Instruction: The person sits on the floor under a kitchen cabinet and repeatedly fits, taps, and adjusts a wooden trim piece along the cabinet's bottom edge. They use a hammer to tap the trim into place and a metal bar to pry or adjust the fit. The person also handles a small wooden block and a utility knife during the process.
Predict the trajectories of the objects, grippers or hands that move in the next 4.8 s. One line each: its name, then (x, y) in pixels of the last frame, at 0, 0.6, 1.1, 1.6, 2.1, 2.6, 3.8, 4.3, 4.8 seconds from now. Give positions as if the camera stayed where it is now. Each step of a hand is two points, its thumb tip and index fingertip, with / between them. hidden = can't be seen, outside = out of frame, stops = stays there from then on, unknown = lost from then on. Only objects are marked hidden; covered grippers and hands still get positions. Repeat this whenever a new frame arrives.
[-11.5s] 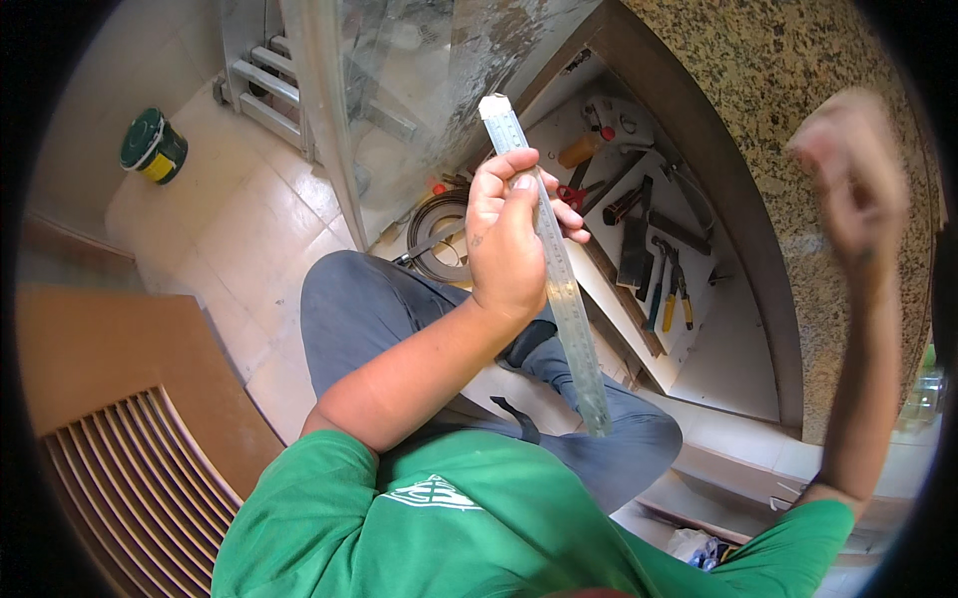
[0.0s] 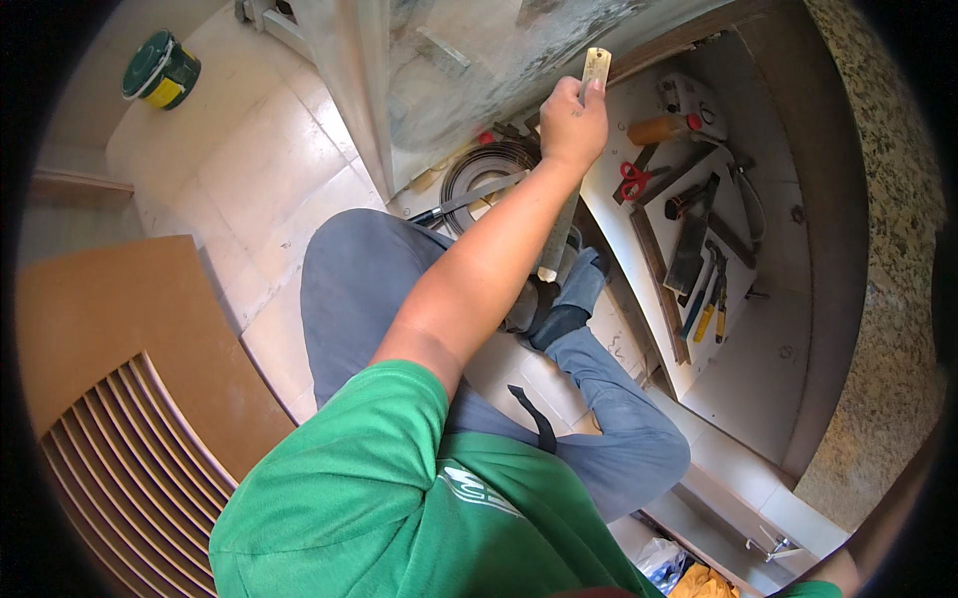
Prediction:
steel ruler: (573, 176) (514, 226) (592, 252) (662, 405) (669, 449) (604, 488) (618, 517) (625, 504) (622, 504)
left hand: (588, 86)/(582, 102) (513, 154)/(513, 168) (599, 187)/(605, 179) (628, 69)/(624, 50) (588, 53)/(543, 19) (582, 176)/(589, 167) (662, 466)/(647, 469) (678, 437)/(665, 438) (672, 444)/(662, 441)

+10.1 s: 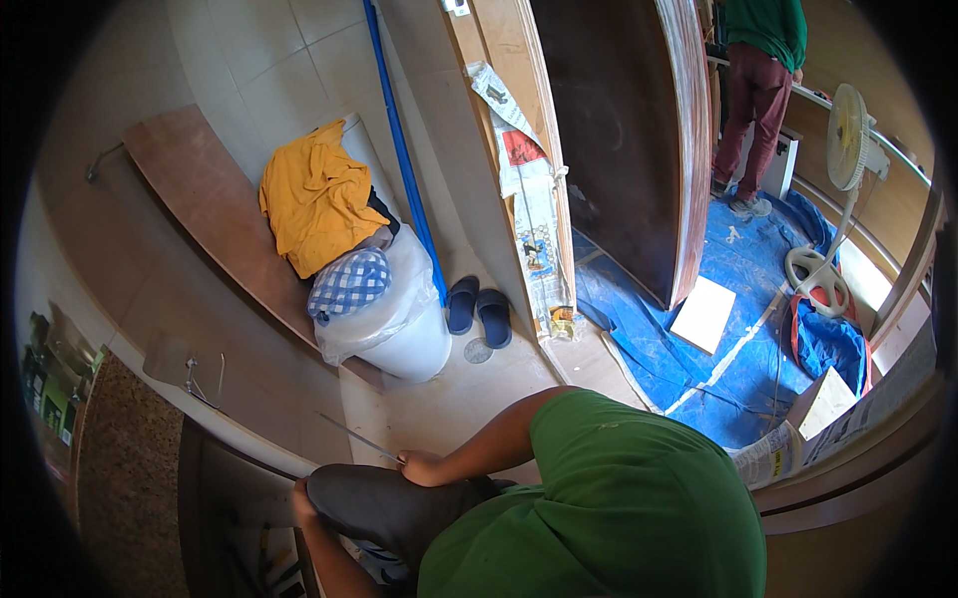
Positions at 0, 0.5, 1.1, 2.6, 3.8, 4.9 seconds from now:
steel ruler: (364, 440) (366, 440) hidden (362, 545) (364, 534) (355, 532)
left hand: (300, 475)/(313, 474) (301, 477)/(312, 475) (299, 476)/(315, 473) outside unknown
right hand: (396, 465)/(400, 465) (395, 465)/(401, 466) (399, 463)/(402, 465) (386, 540)/(394, 547) (387, 533)/(392, 540) (368, 534)/(381, 537)

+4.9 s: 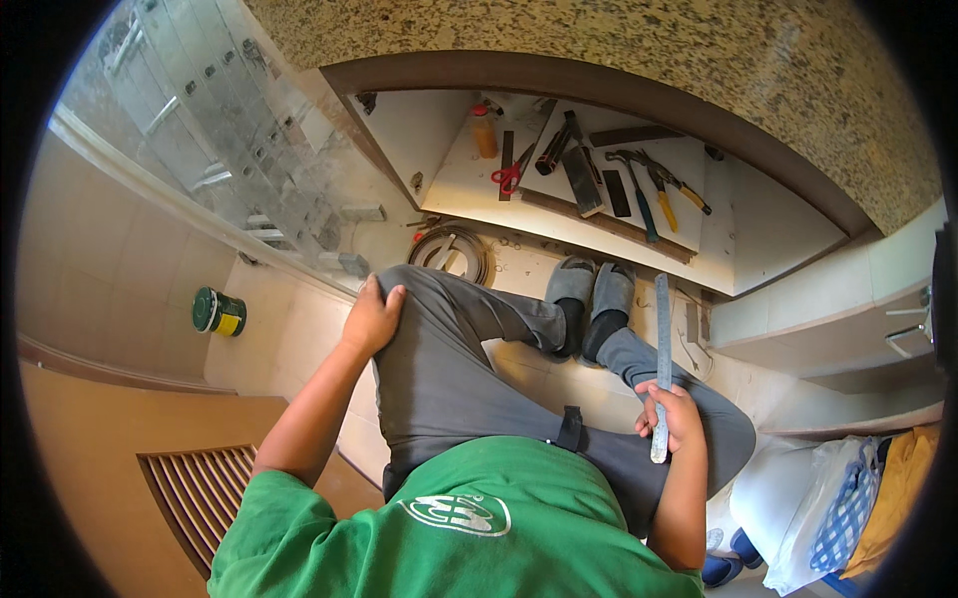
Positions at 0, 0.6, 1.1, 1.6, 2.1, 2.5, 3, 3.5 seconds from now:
steel ruler: (663, 366) (654, 375) (653, 379) (638, 368) stops
left hand: (403, 287)/(370, 273) (566, 534)/(659, 526) (568, 582)/outside (331, 122)/(314, 128) (355, 113)/(332, 111) (353, 113)/(338, 116) (358, 127)/(343, 129) (361, 131)/(344, 133)
right hand: (653, 386)/(641, 390) (641, 385)/(636, 395) (638, 387)/(632, 395) (626, 374)/(618, 384) (626, 375)/(619, 385) (625, 375)/(619, 383) (627, 381)/(621, 390) (632, 382)/(625, 392)

